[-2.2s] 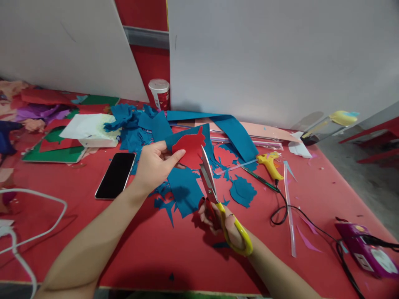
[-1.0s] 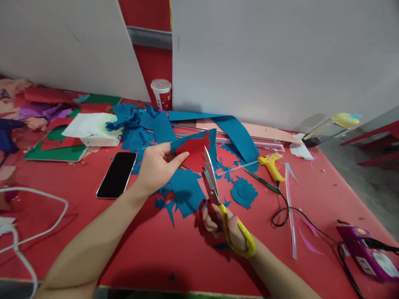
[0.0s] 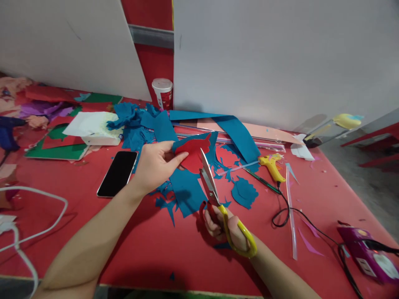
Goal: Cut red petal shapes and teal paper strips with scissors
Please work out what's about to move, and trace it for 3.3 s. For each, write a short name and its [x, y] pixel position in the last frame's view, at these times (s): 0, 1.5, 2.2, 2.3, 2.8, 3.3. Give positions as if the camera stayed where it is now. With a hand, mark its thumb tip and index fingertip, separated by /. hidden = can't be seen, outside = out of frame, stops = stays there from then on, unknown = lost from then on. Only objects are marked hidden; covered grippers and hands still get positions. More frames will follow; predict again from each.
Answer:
yellow and red handled scissors: [216, 204] [229, 184] [218, 182] [219, 182] [238, 203] [238, 209]
red petal template stacked on teal paper: [194, 154] [196, 180] [199, 197] [198, 196] [187, 178] [185, 176]
left hand: [189, 154]/[186, 153] [195, 179]/[183, 184] [196, 192]/[189, 195] [194, 190]/[188, 194] [181, 175]/[175, 177] [179, 173]/[172, 178]
right hand: [234, 212]/[213, 226] [211, 187]/[213, 190] [207, 193]/[214, 197] [208, 192]/[214, 198] [241, 209]/[236, 217] [244, 219]/[233, 220]

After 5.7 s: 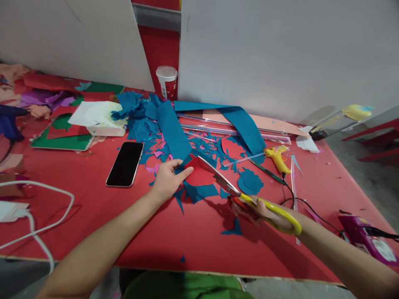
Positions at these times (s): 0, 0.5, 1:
right hand: [256, 201]/[237, 215] [259, 206]/[233, 217] [254, 204]/[222, 211]

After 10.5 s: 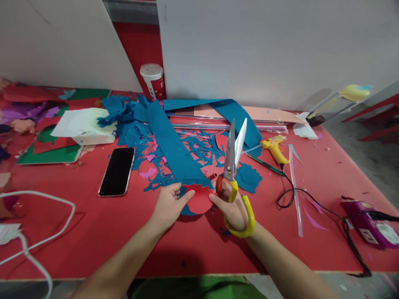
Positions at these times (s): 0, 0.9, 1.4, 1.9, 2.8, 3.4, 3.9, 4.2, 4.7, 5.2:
yellow and red handled scissors: [231, 181] [236, 192] [233, 194] [231, 194] [225, 198] [223, 200] [224, 201] [225, 200] stops
red petal template stacked on teal paper: [198, 198] [188, 156] [185, 160] [185, 164] [191, 168] [194, 170] [196, 170] [199, 171] [206, 171] [207, 172]
left hand: [194, 191]/[187, 199] [181, 150]/[173, 158] [182, 154]/[179, 152] [182, 156]/[177, 160] [186, 160]/[183, 164] [190, 160]/[188, 164] [192, 162]/[190, 163] [194, 162]/[188, 168] [199, 163]/[191, 171] [200, 165]/[197, 166]
right hand: [208, 193]/[213, 190] [243, 201]/[226, 201] [238, 200]/[218, 193] [239, 200]/[216, 192] [248, 218]/[209, 201] [253, 233]/[204, 206] [254, 211]/[203, 210] [259, 212]/[205, 209] [255, 213]/[205, 206] [249, 213]/[203, 205]

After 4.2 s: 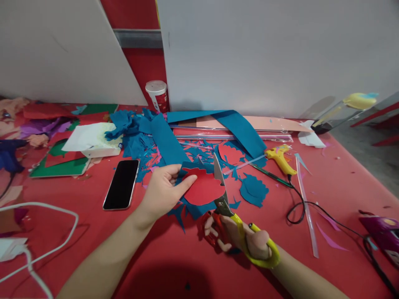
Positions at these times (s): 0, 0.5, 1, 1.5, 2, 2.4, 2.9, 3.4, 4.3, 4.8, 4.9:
red petal template stacked on teal paper: [203, 186] [209, 185] [210, 187] [211, 187] [210, 186] [210, 186] [210, 186] [209, 184] [196, 180] stops
left hand: [197, 177]/[191, 183] [202, 178]/[194, 185] [203, 179]/[201, 180] [203, 180]/[201, 178] [201, 178]/[195, 187] [202, 178]/[200, 183] [203, 179]/[201, 177] [205, 178]/[201, 177] [194, 173]/[194, 172] [193, 173]/[194, 174] [192, 173]/[194, 175]
right hand: [267, 231]/[210, 226] [262, 233]/[210, 222] [256, 232]/[207, 221] [256, 229]/[208, 219] [259, 230]/[212, 219] [258, 228]/[211, 219] [254, 226]/[208, 221] [251, 223]/[209, 221] [249, 225]/[211, 229] [246, 224]/[212, 231] [244, 220]/[213, 232]

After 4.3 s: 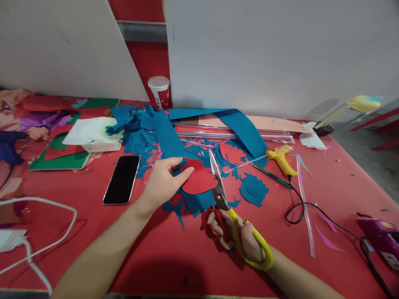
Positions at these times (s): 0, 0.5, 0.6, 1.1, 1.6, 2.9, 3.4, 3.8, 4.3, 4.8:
yellow and red handled scissors: [227, 211] [227, 213] [227, 213] [227, 214] [224, 212] [252, 194] [241, 192] [235, 194] [226, 198] [225, 201]
red petal template stacked on teal paper: [198, 177] [197, 177] [198, 178] [195, 178] [191, 177] [223, 204] [206, 184] [192, 165] [184, 159] [185, 162]
left hand: [196, 170]/[195, 169] [195, 170]/[196, 171] [195, 170]/[195, 172] [192, 169]/[195, 163] [190, 169]/[188, 150] [222, 200]/[208, 202] [208, 181]/[200, 186] [193, 163]/[188, 163] [183, 157]/[181, 154] [182, 158]/[182, 155]
right hand: [250, 223]/[211, 226] [247, 222]/[212, 228] [245, 218]/[213, 229] [241, 214]/[221, 236] [234, 220]/[224, 237] [226, 197]/[231, 201] [233, 206]/[223, 201] unknown

